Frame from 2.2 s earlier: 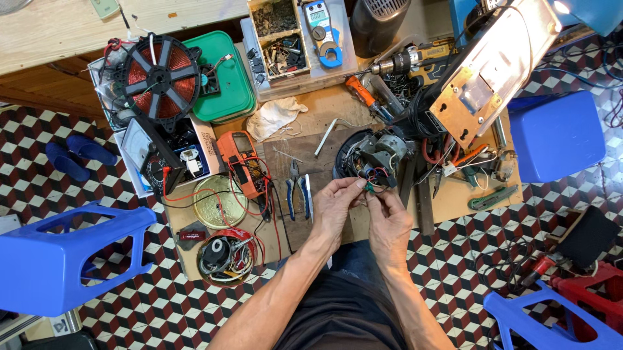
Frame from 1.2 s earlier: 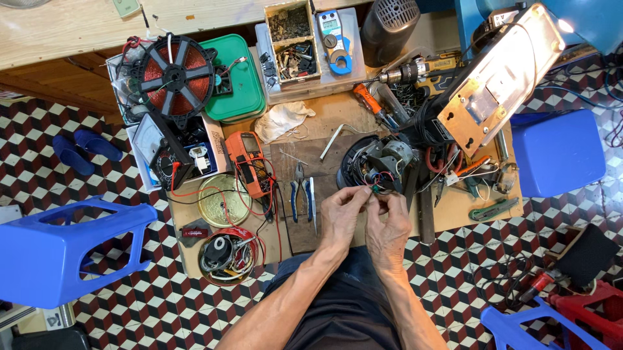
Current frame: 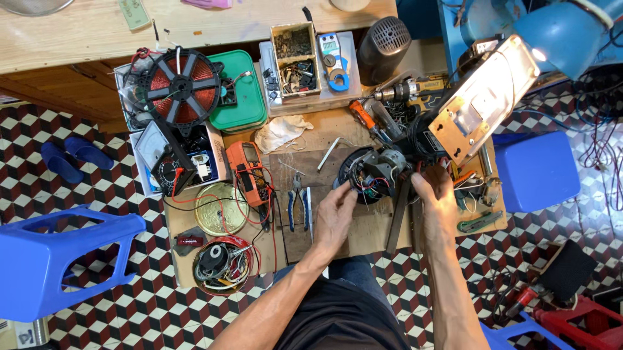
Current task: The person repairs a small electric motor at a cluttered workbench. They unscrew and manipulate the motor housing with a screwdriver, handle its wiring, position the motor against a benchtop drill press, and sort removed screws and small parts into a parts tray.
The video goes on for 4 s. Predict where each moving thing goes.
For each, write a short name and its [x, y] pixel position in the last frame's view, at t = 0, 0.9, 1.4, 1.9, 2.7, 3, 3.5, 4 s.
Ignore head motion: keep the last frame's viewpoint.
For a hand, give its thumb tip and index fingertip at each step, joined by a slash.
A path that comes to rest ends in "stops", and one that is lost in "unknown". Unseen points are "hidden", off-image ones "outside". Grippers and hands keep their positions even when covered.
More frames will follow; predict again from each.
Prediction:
wall fan body with exposed motor: [440, 134] [444, 127] [449, 169] [448, 157] [423, 151] [424, 153] [438, 154] [482, 171]
left hand: [353, 194]/[350, 182] [403, 205]/[365, 148] [377, 189]/[381, 144] [398, 182]/[389, 159] [395, 191]/[365, 164] [374, 205]/[333, 157] [360, 187]/[347, 151] [385, 193]/[382, 148]
right hand: [417, 178]/[431, 161] [420, 137]/[436, 124] [421, 168]/[438, 158] [417, 172]/[426, 160] [409, 176]/[416, 152] [411, 180]/[408, 165] [407, 171]/[408, 157] [449, 187]/[446, 168]

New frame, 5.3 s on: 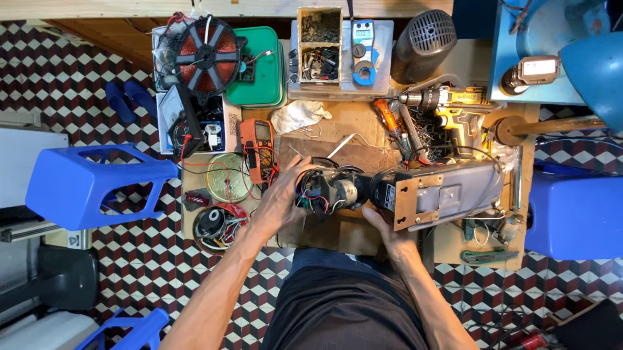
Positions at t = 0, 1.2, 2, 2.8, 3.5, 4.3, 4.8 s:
wall fan body with exposed motor: [397, 196] [393, 205] [400, 215] [401, 224] [400, 228] [382, 230] [391, 222]
yellow cordless drill: [456, 105] [456, 105] [456, 105] [482, 138] [570, 225] [518, 217] [518, 217]
left hand: [310, 212]/[315, 167] [296, 194]/[281, 169] [273, 172]/[263, 155] [363, 194]/[343, 161] [361, 200]/[344, 166] [360, 199]/[340, 168] [424, 153]/[427, 142]
right hand: [366, 214]/[372, 204] [376, 232]/[408, 181] [486, 196]/[510, 174] [485, 180]/[481, 180] [530, 250]/[531, 254] [477, 230]/[488, 231] [488, 266]/[484, 260]

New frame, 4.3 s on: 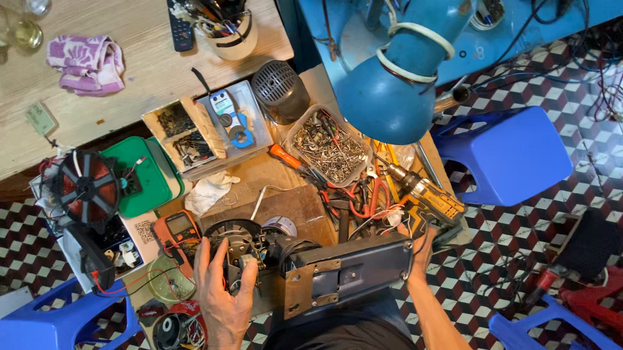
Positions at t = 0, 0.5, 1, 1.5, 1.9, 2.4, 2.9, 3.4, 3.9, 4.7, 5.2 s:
wall fan body with exposed motor: [300, 275] [302, 260] stops
black vented motor cover: [279, 90] [279, 90] [279, 90] [279, 90] [279, 90] [279, 90] [279, 90] [279, 90] [279, 90] [280, 81] [288, 103]
screwdriver with red-capped black handle: [330, 129] [330, 129] [330, 129] [326, 126] [323, 142] [326, 157] [332, 147] [341, 142] [363, 152] [377, 163] [370, 179]
left hand: [253, 264]/[223, 242] [301, 188]/[301, 176] [323, 161]/[327, 161] [303, 146]/[307, 140] [310, 143]/[313, 135] [329, 130]/[324, 130] [253, 133]/[267, 134] [263, 124]/[282, 128] [299, 131]/[305, 131] [293, 97]/[250, 53] [298, 127]/[263, 76]
right hand: [400, 224]/[412, 219] [435, 247]/[432, 241] [396, 190]/[395, 187] [331, 139]/[333, 136] [329, 150]/[332, 145] [328, 156]/[323, 158] [332, 148]/[329, 140] [337, 149]/[342, 140] [357, 159]/[359, 152] [371, 166]/[370, 158] [362, 186]/[365, 171]

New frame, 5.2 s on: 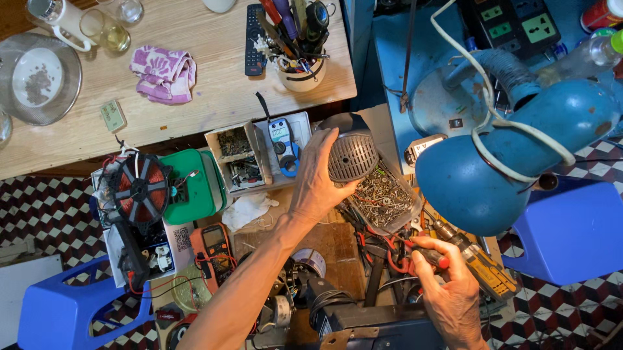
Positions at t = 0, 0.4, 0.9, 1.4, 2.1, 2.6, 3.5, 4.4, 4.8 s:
black vented motor cover: [349, 151] [332, 182] [310, 198] [315, 215] [363, 205] [335, 201] [321, 162] [289, 169] [294, 234]
screwdriver with red-capped black handle: [428, 255] [437, 302] [402, 286] [339, 257] hidden hidden [375, 171] [325, 323] outside
left hand: [356, 180]/[334, 129] [292, 174]/[289, 148] [250, 194]/[284, 182] [260, 201]/[292, 198] [286, 206]/[313, 192] [240, 217]/[281, 190] [243, 196]/[281, 189] [233, 207]/[266, 210] [236, 268]/[245, 252]
right hand: [417, 259]/[422, 243] [415, 286]/[423, 277] [385, 285]/[394, 270] [338, 265]/[338, 249] [302, 234]/[300, 216] [266, 242]/[261, 220] [302, 177]/[305, 168] [256, 316]/[253, 285] outside

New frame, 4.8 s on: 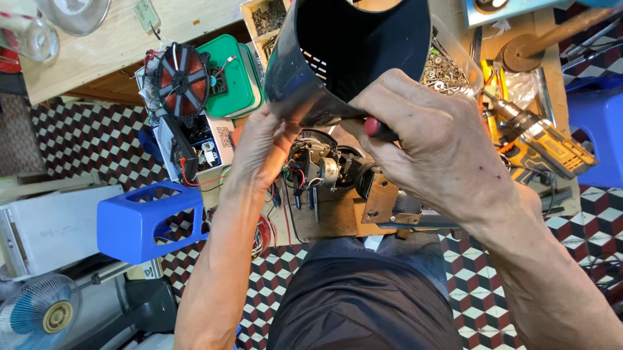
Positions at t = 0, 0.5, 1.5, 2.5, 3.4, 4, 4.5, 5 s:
black vented motor cover: [346, 56] [430, 100] [474, 105] [554, 117] [546, 117] [539, 117] [525, 117] [527, 116]
screwdriver with red-capped black handle: [382, 129] [469, 176] [516, 204] [571, 182] [552, 171] [545, 169] [527, 164] [530, 159]
left hand: [284, 102]/[292, 92] [299, 172]/[293, 150] [326, 176]/[321, 158] [401, 93]/[394, 92] [409, 67]/[416, 61] [438, 94]/[445, 82] [432, 92]/[437, 69] [421, 93]/[427, 82]
right hand: [349, 131]/[352, 107] [428, 155]/[441, 139] [472, 172]/[498, 179] [543, 161]/[546, 167] [529, 148]/[531, 159] [523, 147]/[525, 160] [508, 144]/[513, 147] [509, 140]/[514, 141]

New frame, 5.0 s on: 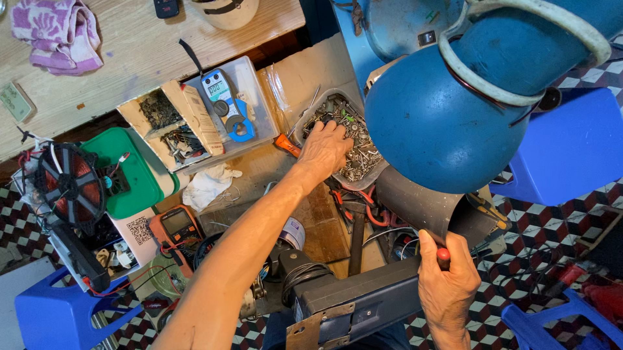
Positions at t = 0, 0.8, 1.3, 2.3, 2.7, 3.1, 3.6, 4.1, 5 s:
black vented motor cover: [435, 208] [443, 209] [439, 208] [446, 211] [445, 212] [447, 212] [451, 215] [444, 210] [417, 199]
screwdriver with red-capped black handle: [443, 257] [455, 257] [451, 257] [460, 252] [458, 248] [458, 247] [460, 250] [457, 246] [430, 248]
left hand: [342, 159]/[346, 148] [358, 162]/[364, 151] [324, 146]/[326, 140] [370, 150]/[375, 125] [340, 165]/[342, 164] [354, 157]/[368, 135] [369, 149]/[365, 141] [356, 155]/[362, 150] [330, 152]/[331, 137]
right hand: [422, 236]/[427, 234] [434, 235]/[438, 249] [429, 236]/[436, 252] [437, 229]/[443, 246] [436, 227]/[440, 241] [435, 226]/[441, 241] [437, 228]/[442, 243] [435, 226]/[439, 237] [413, 241]/[417, 223]

